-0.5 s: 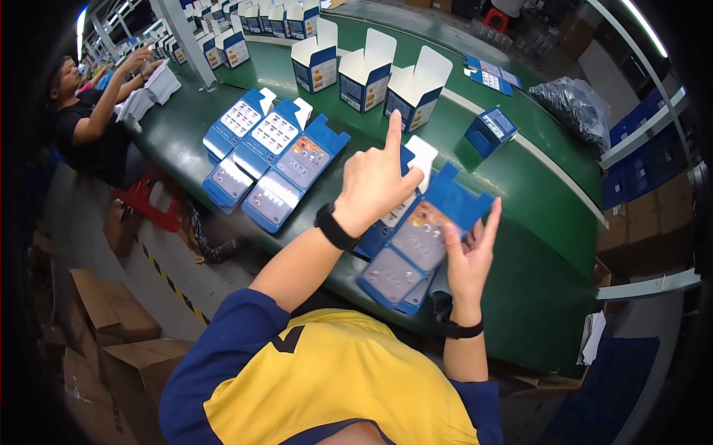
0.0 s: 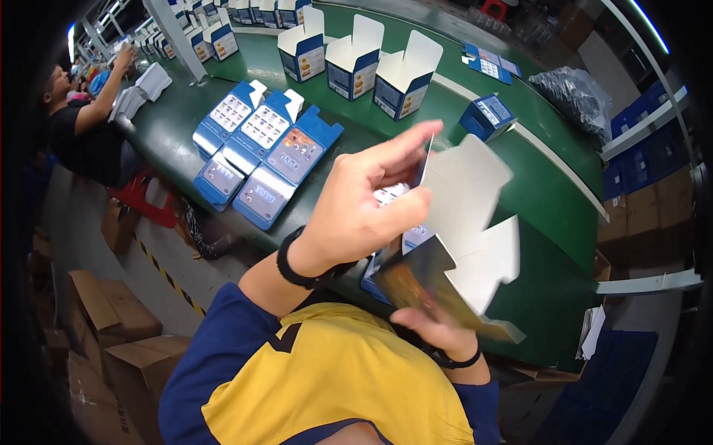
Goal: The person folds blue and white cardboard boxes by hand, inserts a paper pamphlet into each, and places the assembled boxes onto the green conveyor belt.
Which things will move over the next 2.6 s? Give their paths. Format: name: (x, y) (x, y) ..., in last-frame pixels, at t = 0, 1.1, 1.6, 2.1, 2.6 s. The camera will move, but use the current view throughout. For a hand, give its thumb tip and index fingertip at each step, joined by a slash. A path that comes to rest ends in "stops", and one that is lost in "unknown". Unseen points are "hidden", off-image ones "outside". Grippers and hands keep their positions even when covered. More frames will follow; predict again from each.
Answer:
blue and white cardboard box: (443, 247) (451, 264) (434, 262) (427, 264) (467, 241)
left hand: (435, 192)/(423, 120) (413, 284)/(434, 277) (410, 284)/(433, 274) (421, 287)/(466, 269) (426, 292)/(473, 323)
right hand: (395, 300)/(434, 236) (496, 296)/(524, 224) (441, 293)/(472, 252) (453, 267)/(476, 207) (544, 264)/(514, 198)

